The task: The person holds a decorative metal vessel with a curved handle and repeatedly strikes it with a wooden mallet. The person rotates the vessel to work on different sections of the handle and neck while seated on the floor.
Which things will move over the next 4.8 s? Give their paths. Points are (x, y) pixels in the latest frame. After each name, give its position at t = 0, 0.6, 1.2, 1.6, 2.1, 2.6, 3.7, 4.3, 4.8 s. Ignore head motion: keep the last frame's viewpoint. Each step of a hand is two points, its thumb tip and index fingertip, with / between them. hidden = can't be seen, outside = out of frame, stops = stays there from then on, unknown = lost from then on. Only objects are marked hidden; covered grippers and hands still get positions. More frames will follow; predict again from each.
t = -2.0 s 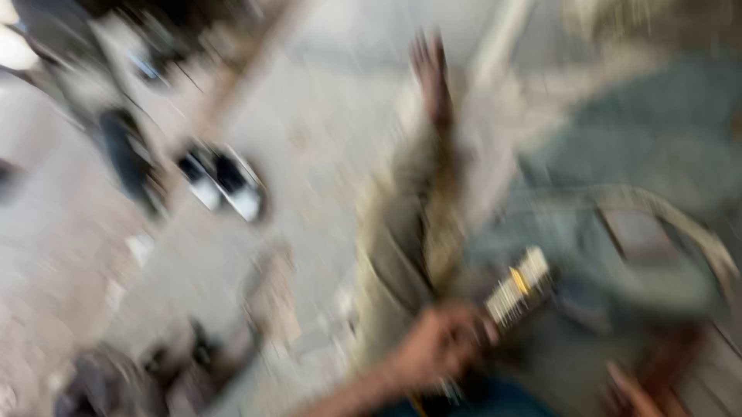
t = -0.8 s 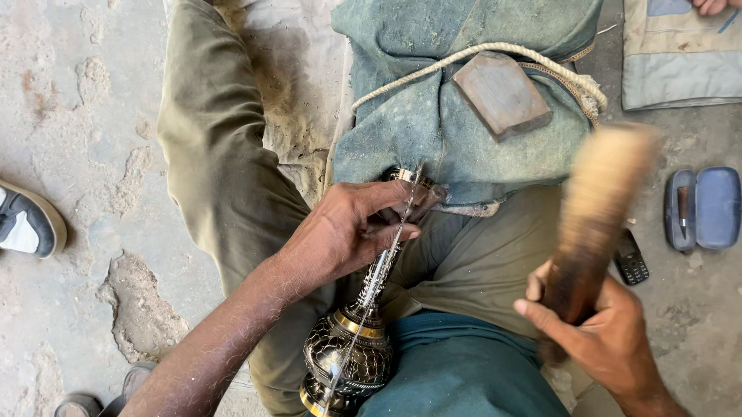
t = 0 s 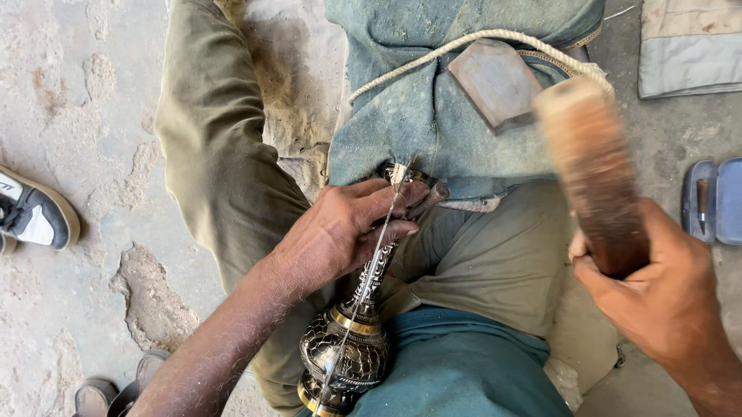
wooden mallet stick: (596, 183) (532, 222) (530, 227) (561, 217) (542, 233) (594, 222) (651, 279) (553, 232) (639, 274)
small metal chisel: (427, 202) (422, 207) (422, 212) (423, 215) (420, 217) (423, 221) (429, 224) (434, 218) (424, 226)
left hand: (415, 233)/(428, 191) (416, 232)/(431, 189) (416, 236)/(435, 189) (414, 239)/(436, 193) (408, 242)/(438, 197) (410, 243)/(442, 203) (416, 243)/(446, 206) (417, 241)/(442, 201) (419, 251)/(426, 216)
right hand: (576, 256)/(591, 209) (577, 268)/(590, 225) (565, 264)/(582, 229) (549, 269)/(563, 235) (564, 276)/(583, 244) (567, 282)/(585, 247) (568, 279)/(589, 275) (571, 274)/(594, 260) (549, 291)/(567, 276)

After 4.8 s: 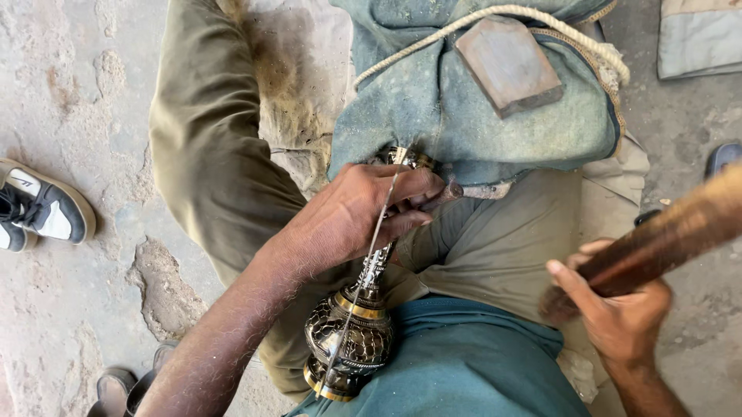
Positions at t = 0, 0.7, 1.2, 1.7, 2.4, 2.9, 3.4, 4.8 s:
engraved metal vessel with curved handle: (368, 280) (378, 280) (371, 280) (361, 284) (366, 294) stops
wooden mallet stick: (655, 249) (554, 225) (517, 232) (569, 226) (653, 244) (544, 258) (544, 264) (560, 267)
small metal chisel: (432, 200) (445, 206) (350, 221) (295, 283) (422, 240) (445, 245) (438, 248) (419, 241)
left hand: (428, 226)/(434, 190) (436, 228)/(452, 192) (356, 241)/(358, 216) (320, 294)/(308, 277) (412, 260)/(433, 225) (417, 243)/(456, 227) (420, 255)/(454, 231) (412, 265)/(427, 225)
right hand: (561, 269)/(580, 254) (555, 291)/(590, 266) (490, 305)/(503, 276) (461, 301)/(482, 214) (583, 287)/(612, 246) (534, 316)/(542, 288) (538, 319)/(546, 289) (553, 383)/(588, 299)

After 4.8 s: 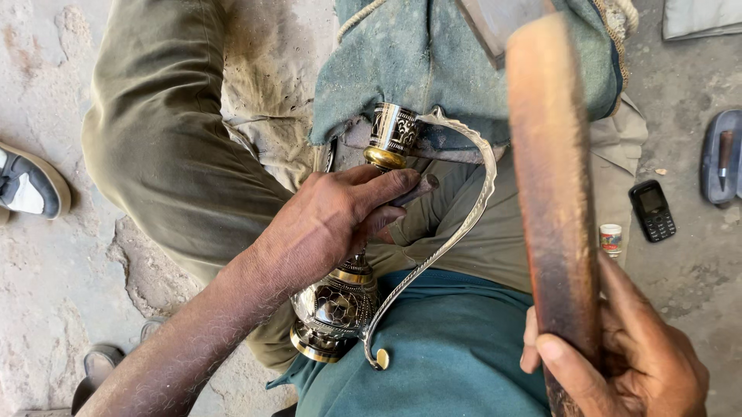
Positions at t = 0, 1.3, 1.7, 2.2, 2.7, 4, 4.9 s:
engraved metal vessel with curved handle: (357, 255) (354, 240) (351, 235) (349, 241) (339, 234) (348, 244) (353, 249)
wooden mallet stick: (556, 220) (687, 175) (496, 90) (475, 114) hidden (685, 257) (571, 237)
small metal chisel: (409, 193) (336, 170) (338, 161) (341, 170) (337, 162) (410, 170) (450, 199)
left hand: (402, 219)/(418, 177) (354, 197)/(336, 176) (354, 194)/(336, 154) (358, 200)/(337, 190) (350, 196)/(334, 147) (405, 187)/(422, 150) (420, 182)/(462, 172)
right hand: (546, 337)/(585, 253) (605, 253)/(626, 199) (559, 149)/(540, 81) (536, 119)/(507, 67) (644, 151)/(659, 113) (614, 264)/(642, 211) (538, 289)/(551, 264)

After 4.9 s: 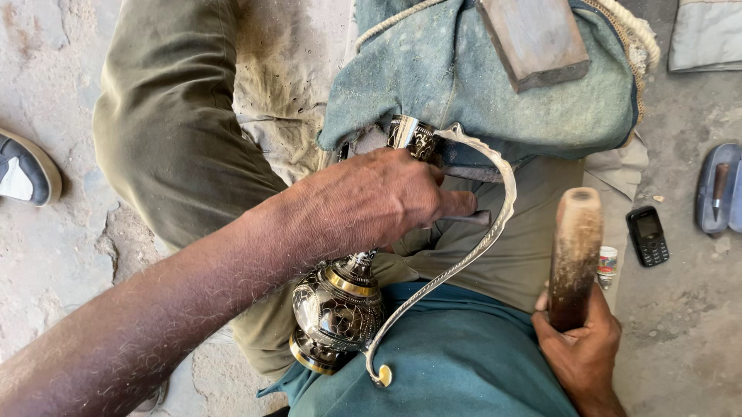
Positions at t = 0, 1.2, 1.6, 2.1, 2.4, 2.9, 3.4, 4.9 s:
wooden mallet stick: (574, 261) (619, 274) (528, 279) (541, 278) (552, 283) (654, 328) (536, 279) (665, 326)
small metal chisel: (461, 217) (451, 219) (451, 225) stops
left hand: (432, 198)/(475, 191) (431, 219)/(480, 210) (424, 231)/(472, 222) (431, 240)/(489, 226) (425, 238)/(475, 225) (422, 240)/(467, 229) (420, 243)/(477, 228) (424, 236)/(480, 224)
right hand: (538, 310)/(552, 286) (530, 315)/(546, 298) (530, 321)/(549, 308) (531, 323)/(550, 307) (532, 319)/(548, 312) (544, 314)/(561, 310) (527, 323)/(545, 310) (541, 317)/(560, 313)

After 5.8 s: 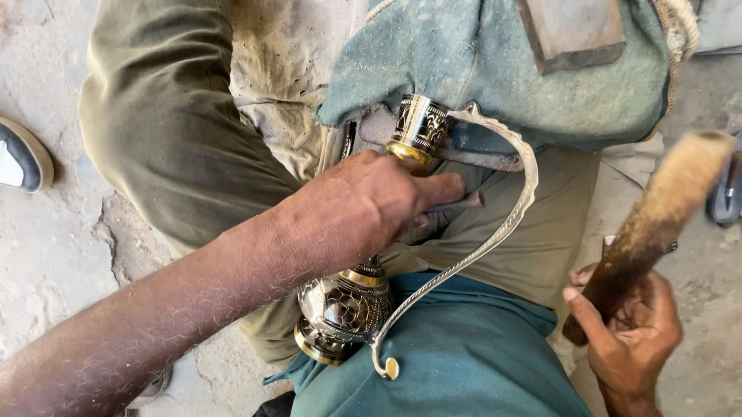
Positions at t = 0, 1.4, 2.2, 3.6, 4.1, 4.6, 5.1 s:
wooden mallet stick: (647, 237) (572, 266) (573, 295) outside (662, 289) (635, 267) (571, 250)
left hand: (423, 209)/(465, 185) (426, 230)/(463, 190) (426, 227)/(455, 188) (421, 232)/(469, 195) (417, 235)/(464, 199) stops
right hand: (571, 293)/(599, 270) (588, 371)/(616, 312) (593, 399)/(636, 321) (647, 396)/(665, 332) (649, 401)/(675, 333) (609, 384)/(671, 304) (594, 369)/(638, 297)

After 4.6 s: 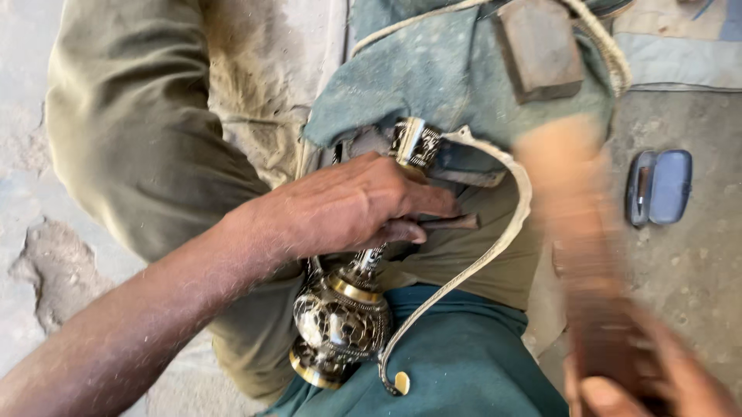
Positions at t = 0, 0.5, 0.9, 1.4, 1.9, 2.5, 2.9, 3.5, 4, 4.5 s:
wooden mallet stick: (589, 266) (540, 255) (528, 238) (669, 287) (545, 250) (594, 232) (567, 227) (607, 220) (639, 239) (647, 240)
small metal chisel: (444, 224) (446, 226) (445, 226) (436, 197) (445, 206) (445, 206) (448, 209) (448, 213) stops
left hand: (425, 252)/(467, 214) (420, 251)/(463, 217) (427, 250)/(468, 217) (421, 225)/(432, 188) (429, 229)/(458, 188) (431, 231)/(465, 187) (430, 236)/(468, 195) (429, 238)/(478, 199) (430, 237)/(478, 201) (431, 242)/(478, 205)
right hand: (580, 369)/(617, 295) (570, 357)/(595, 291) (543, 346)/(566, 275) (596, 365)/(613, 307) (564, 364)/(598, 288) (561, 350)/(580, 280) (558, 353)/(571, 275) (557, 352)/(575, 290) (563, 345)/(586, 288) (565, 345)/(587, 281)

